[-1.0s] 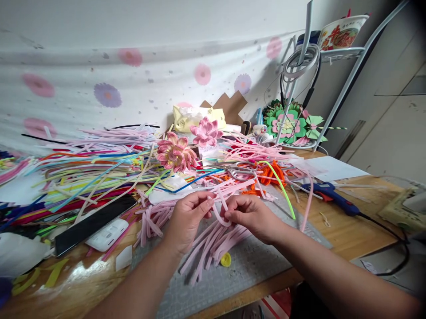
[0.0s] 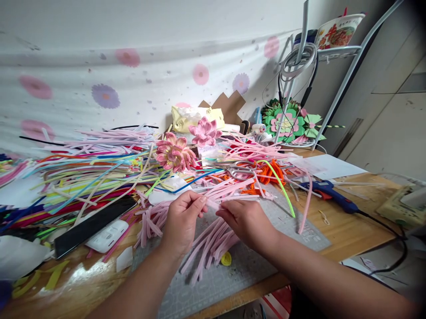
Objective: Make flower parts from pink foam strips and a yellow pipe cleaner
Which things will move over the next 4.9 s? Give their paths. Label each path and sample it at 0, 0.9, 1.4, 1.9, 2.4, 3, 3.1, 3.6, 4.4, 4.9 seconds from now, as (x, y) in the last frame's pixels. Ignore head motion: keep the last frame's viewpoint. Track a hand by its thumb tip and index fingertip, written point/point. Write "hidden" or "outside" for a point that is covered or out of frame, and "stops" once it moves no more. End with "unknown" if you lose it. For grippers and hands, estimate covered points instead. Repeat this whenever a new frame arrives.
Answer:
pink pipe cleaner strip: (213, 205) (148, 229) hidden hidden hidden hidden hidden hidden hidden hidden
pink pipe cleaner strip: hidden hidden (235, 183) (226, 196) (213, 211) (208, 211) (207, 208) (186, 205) hidden hidden
pink pipe cleaner strip: hidden hidden hidden hidden hidden hidden hidden hidden (227, 202) (206, 212)
left hand: (206, 198)/(205, 205) (129, 215)/(127, 210) (225, 209)/(226, 207) (208, 201)/(206, 204) (209, 205)/(211, 212) (200, 200)/(202, 210) (199, 199)/(200, 210) (174, 196)/(172, 201) (214, 220)/(215, 222) (201, 208)/(201, 212)
right hand: (219, 213)/(225, 218) (221, 220)/(219, 225) (226, 197)/(230, 195) (231, 188)/(234, 196) (224, 222)/(228, 227) (210, 225)/(217, 211) (212, 219)/(219, 216) (210, 229)/(208, 221) (227, 199)/(230, 200) (223, 209)/(212, 209)

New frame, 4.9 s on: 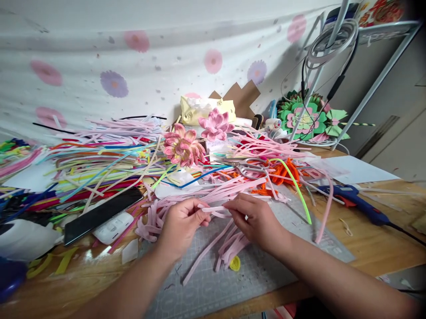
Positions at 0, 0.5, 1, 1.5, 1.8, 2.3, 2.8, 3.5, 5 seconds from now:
pink pipe cleaner strip: (215, 211) (217, 214) (215, 216) (211, 209) (149, 208) hidden hidden hidden hidden
pink pipe cleaner strip: (205, 251) (205, 251) (205, 251) (205, 251) (205, 254) (241, 173) (238, 191) (218, 213) (220, 220)
left hand: (210, 207)/(209, 210) (212, 205)/(211, 219) (208, 205)/(201, 218) (202, 202)/(196, 217) (151, 199)/(141, 212) (187, 213)/(187, 211) (221, 213)/(222, 224) (209, 212)/(209, 226) (209, 213)/(206, 229)
right hand: (233, 209)/(222, 208) (233, 214)/(220, 214) (223, 230)/(220, 211) (223, 212)/(220, 216) (220, 235)/(218, 237) (240, 182)/(242, 181) (236, 193)/(239, 194) (239, 213)/(225, 213) (227, 234)/(223, 223)

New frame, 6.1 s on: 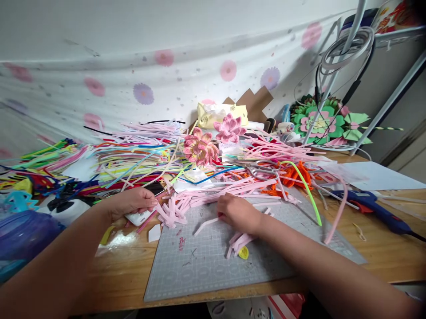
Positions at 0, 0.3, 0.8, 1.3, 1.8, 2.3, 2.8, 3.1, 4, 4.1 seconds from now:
pink pipe cleaner strip: (211, 222) (245, 181) (251, 197) (234, 210) (231, 211) (235, 212) (233, 208) (233, 208) (171, 209) hidden
left hand: (161, 201)/(148, 208) (196, 192)/(193, 195) (233, 208)/(237, 209) (230, 212)/(232, 207) (227, 206)/(226, 213) (223, 204)/(222, 213) (224, 204)/(224, 211) (226, 206)/(224, 212) (167, 195)/(165, 189) unknown
right hand: (222, 215)/(221, 218) (241, 183)/(243, 183) (254, 191)/(248, 189) (247, 209)/(242, 214) (239, 221)/(236, 209) (236, 219)/(235, 215) (239, 209)/(236, 209) (240, 209)/(244, 211) (253, 225)/(250, 230) (253, 219)/(252, 223)

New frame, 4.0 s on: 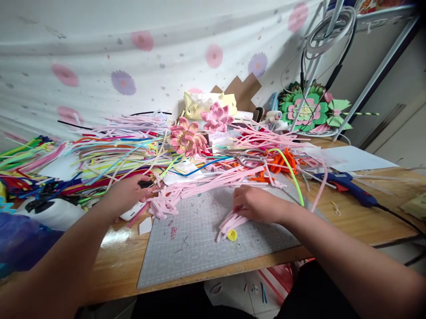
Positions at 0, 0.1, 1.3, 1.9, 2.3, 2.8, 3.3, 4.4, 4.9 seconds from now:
pink pipe cleaner strip: (232, 216) (231, 213) (224, 193) (220, 191) (224, 195) (159, 199) hidden hidden hidden
pink pipe cleaner strip: hidden hidden hidden hidden hidden (230, 214) (228, 183) (225, 200) (225, 201)
right hand: (241, 211)/(238, 216) (241, 205)/(239, 209) (237, 193)/(228, 194) (229, 199)/(226, 190) (236, 194)/(240, 198) (237, 204)/(237, 207) (240, 183)/(239, 186) (230, 195)/(226, 195) (229, 202)/(225, 192)

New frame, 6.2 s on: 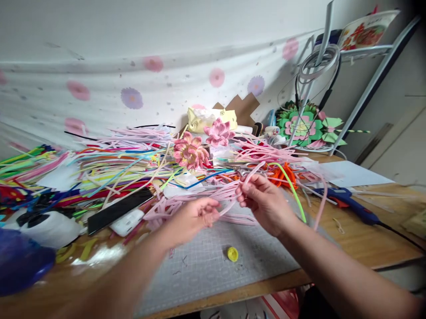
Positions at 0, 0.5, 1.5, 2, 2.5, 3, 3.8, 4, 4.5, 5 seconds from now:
pink pipe cleaner strip: (242, 188) (226, 205) (216, 213) (216, 210) (158, 206) hidden hidden hidden hidden hidden
pink pipe cleaner strip: hidden hidden hidden hidden (223, 219) (226, 213) (231, 205) (232, 196) (218, 213) (219, 211)
left hand: (218, 215)/(220, 210) (216, 211)/(217, 222) (212, 208)/(211, 221) (209, 207)/(211, 219) (162, 199)/(155, 210) (175, 197)/(171, 203) (209, 204)/(208, 213) (215, 210)/(214, 223) (215, 210)/(217, 224) (216, 213)/(212, 224)
right hand: (244, 185)/(247, 184) (231, 202)/(227, 203) (225, 221)/(222, 212) (228, 213)/(231, 218) (232, 221)/(232, 220) (236, 213)/(233, 216) (231, 209)/(226, 203) (228, 199)/(225, 202) (230, 208)/(221, 213) (231, 206)/(222, 210)

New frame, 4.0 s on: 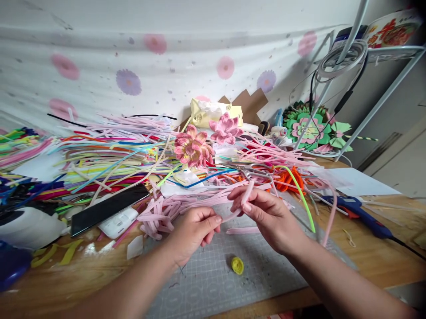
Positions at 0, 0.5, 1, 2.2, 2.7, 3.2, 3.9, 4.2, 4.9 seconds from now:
pink pipe cleaner strip: (243, 202) (225, 221) (226, 219) (156, 218) hidden hidden hidden hidden hidden
pink pipe cleaner strip: (243, 231) (243, 231) (243, 231) (244, 234) (254, 237) (225, 227) (226, 219) (228, 219) (221, 224)
left hand: (221, 216)/(219, 231) (222, 217)/(223, 233) (223, 220)/(218, 233) (159, 215)/(148, 225) (234, 218)/(230, 215) (216, 206)/(210, 213) (225, 218)/(226, 215) (220, 210)/(217, 217) (214, 207)/(211, 212)
right hand: (241, 208)/(237, 211) (240, 216)/(230, 222) (241, 214)/(231, 218) (250, 233)/(248, 232) (238, 222)/(245, 221) (237, 224)/(233, 217) (232, 230)/(240, 238) (232, 228)/(232, 227) (219, 232)/(226, 245)

